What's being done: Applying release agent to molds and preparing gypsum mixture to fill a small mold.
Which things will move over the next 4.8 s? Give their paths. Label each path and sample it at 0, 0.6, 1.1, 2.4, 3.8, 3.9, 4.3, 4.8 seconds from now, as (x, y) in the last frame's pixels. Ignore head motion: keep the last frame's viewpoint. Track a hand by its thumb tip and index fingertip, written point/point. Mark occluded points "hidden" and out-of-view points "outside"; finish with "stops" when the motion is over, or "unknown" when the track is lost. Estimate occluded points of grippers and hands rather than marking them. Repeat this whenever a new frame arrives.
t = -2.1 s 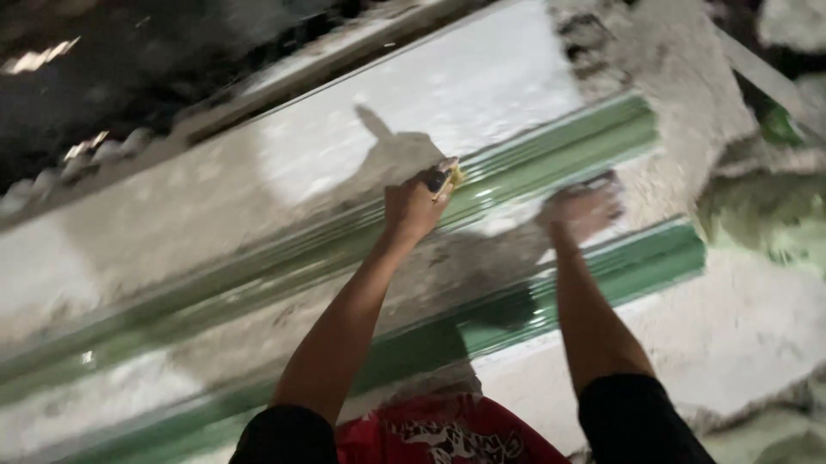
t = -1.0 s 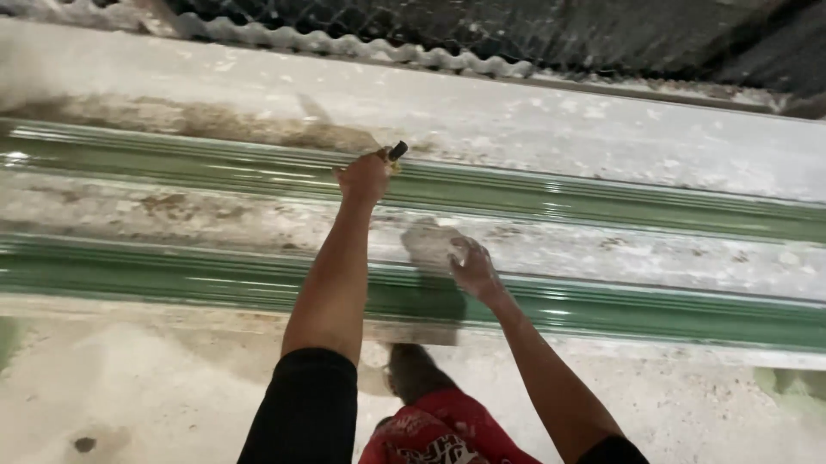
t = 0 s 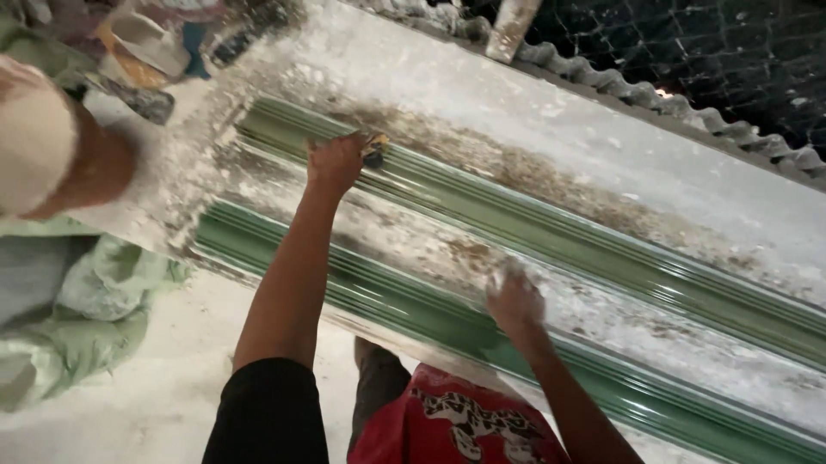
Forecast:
yellow paintbrush with wooden handle: (373, 151) (253, 100) (295, 124) outside outside outside outside outside
left hand: (358, 145)/(357, 147) (244, 111)/(245, 94) (308, 128)/(295, 153) outside outside outside outside outside
right hand: (486, 276)/(507, 274) (502, 283)/(515, 270) (518, 289)/(552, 274) outside outside outside outside outside

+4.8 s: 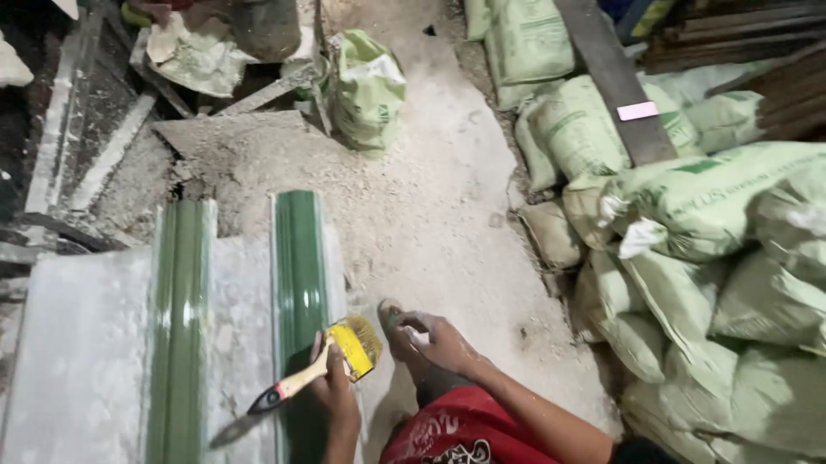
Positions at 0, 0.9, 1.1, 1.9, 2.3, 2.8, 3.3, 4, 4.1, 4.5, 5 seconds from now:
yellow paintbrush with wooden handle: (327, 361) outside outside outside outside hidden outside hidden hidden hidden hidden
left hand: (335, 352)/(322, 334) outside outside outside outside unknown
right hand: (404, 334)/(396, 319) outside outside outside outside outside outside outside unknown

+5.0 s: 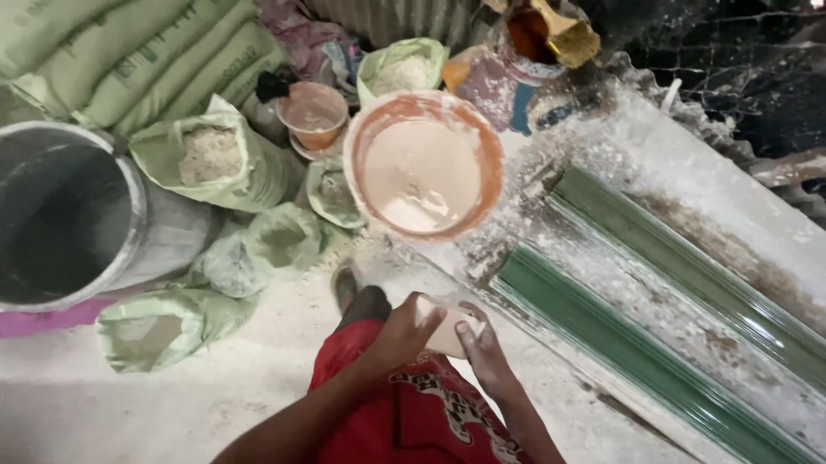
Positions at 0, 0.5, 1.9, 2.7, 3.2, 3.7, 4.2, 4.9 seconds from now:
small white plastic scoop container: (447, 329) (285, 228) (252, 170) (457, 300) (510, 275) (510, 281) (547, 285) (353, 262)
plaster-stained putty knife: (466, 137) (466, 137) (466, 137) (466, 137) (466, 137) (446, 109) (470, 154) outside
left hand: (441, 313)/(430, 302) (274, 241)/(284, 212) (249, 156)/(270, 163) (379, 80)/(389, 53) (478, 169)/(477, 164) (450, 146)/(444, 132) (440, 149)/(442, 146) (365, 113)/(373, 86)
right hand: (460, 327)/(461, 304) (323, 239)/(345, 214) (296, 203)/(293, 209) (492, 307)/(454, 291) (530, 281)/(496, 261) (525, 278)/(490, 269) (542, 335)/(540, 284) (382, 250)/(360, 250)

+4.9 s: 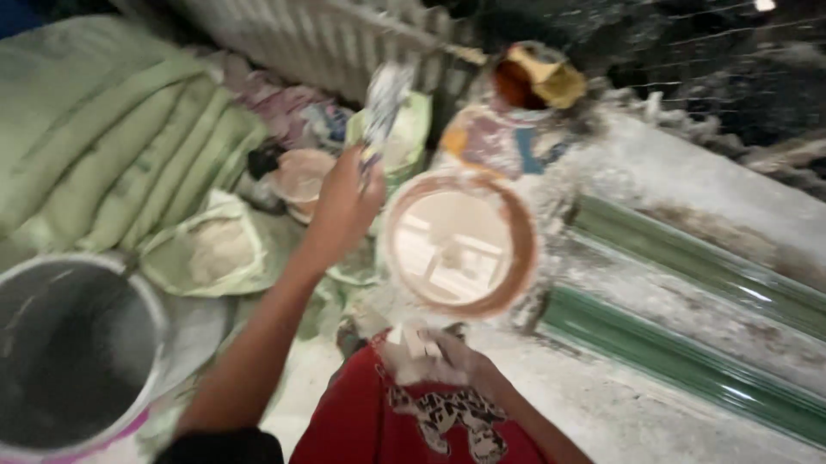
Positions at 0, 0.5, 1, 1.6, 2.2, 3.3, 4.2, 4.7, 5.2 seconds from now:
small white plastic scoop container: (413, 354) (314, 241) (322, 220) (331, 210) (334, 232) (323, 234) (347, 232) (328, 223) (345, 235)
plaster-stained putty knife: (379, 122) (348, 195) (324, 248) (333, 238) (303, 265) (333, 257) (321, 250) (308, 252) (304, 258)
left hand: (394, 207)/(394, 178) (305, 325)/(304, 308) (323, 276)/(319, 259) (337, 260)/(328, 252) (309, 275)/(312, 297) (329, 278)/(329, 272) (332, 274)/(333, 268) (309, 264)/(303, 284) (314, 280)/(313, 298)
right hand: (432, 329)/(407, 331) (341, 219)/(320, 224) (332, 202)/(326, 204) (321, 171)/(352, 183) (374, 216)/(335, 207) (340, 200)/(331, 207) (332, 214)/(372, 218) (343, 225)/(338, 220) (378, 230)/(350, 225)

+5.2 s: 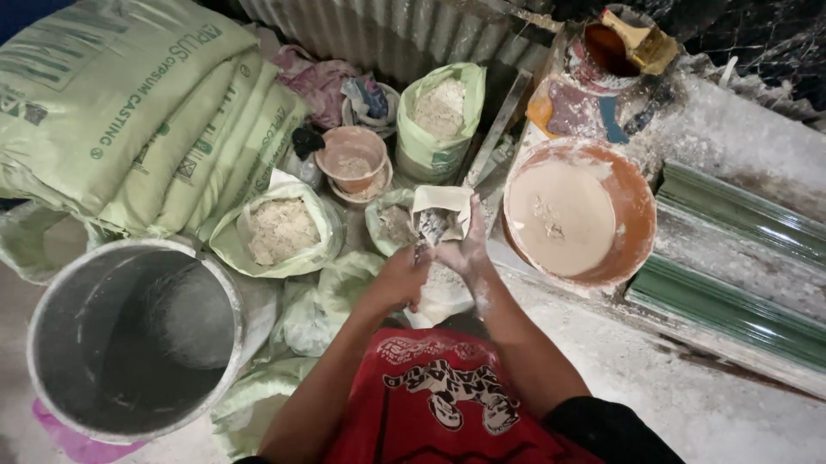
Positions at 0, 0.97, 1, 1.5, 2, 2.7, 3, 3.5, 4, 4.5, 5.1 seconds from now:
small white plastic scoop container: (441, 210) (447, 208) (440, 213) (442, 210) (454, 203) (430, 225) (437, 206) (448, 207) (445, 203) (453, 216) (450, 215)
plaster-stained putty knife: (430, 232) (445, 234) (439, 239) (432, 232) (419, 229) (399, 212) (398, 211) (419, 243) (410, 226) (422, 229) (423, 220)
left hand: (435, 254)/(431, 272) (444, 264)/(435, 254) (438, 265)/(430, 252) (422, 250)/(420, 244) (402, 256)/(397, 261) (439, 239)/(397, 232) (429, 215)/(419, 235) (413, 273)/(407, 264) (404, 258)/(407, 247) (415, 258)/(416, 261) (419, 254)/(418, 253)
right hand: (480, 204)/(443, 200) (451, 214)/(471, 181) (453, 203)/(460, 184) (437, 183)/(451, 194) (438, 198)/(464, 186) (424, 262)/(441, 190) (440, 237)/(444, 234) (462, 204)/(455, 206) (445, 208)/(447, 216) (453, 212)/(450, 220) (459, 214)/(450, 222)

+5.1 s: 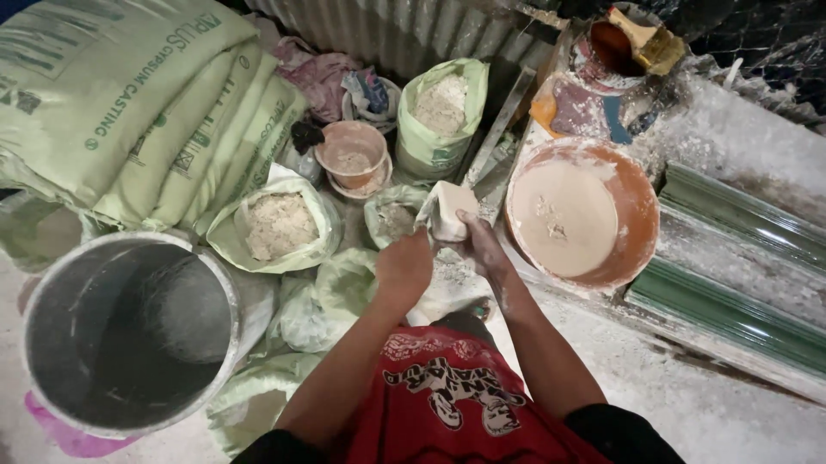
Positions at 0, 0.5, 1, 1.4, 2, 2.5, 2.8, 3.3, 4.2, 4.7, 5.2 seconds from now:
small white plastic scoop container: (452, 211) (456, 210) (456, 205) (466, 202) (450, 206) (450, 206) (447, 212) stops
plaster-stained putty knife: (425, 217) (432, 229) (435, 232) (433, 214) (421, 229) (436, 232) (431, 228) (431, 229) (441, 236) (429, 228) (433, 208)
left hand: (421, 251)/(419, 250) (434, 256)/(433, 243) (434, 257)/(433, 238) (434, 237)/(430, 219) (411, 266)/(411, 250) (435, 255)/(435, 242) (445, 254)/(437, 242) (440, 263)/(435, 249) (435, 261)/(437, 250) (423, 250)/(426, 248) (432, 234)/(427, 222)
right hand: (461, 211)/(451, 218) (469, 204)/(456, 211) (475, 239)/(467, 215) (473, 202)/(462, 207) (446, 235)/(448, 226) (443, 227)/(451, 228) (447, 234)/(454, 238) (448, 233)/(455, 241) (462, 221)/(456, 218) (438, 241)/(453, 243) (441, 242)/(458, 244)

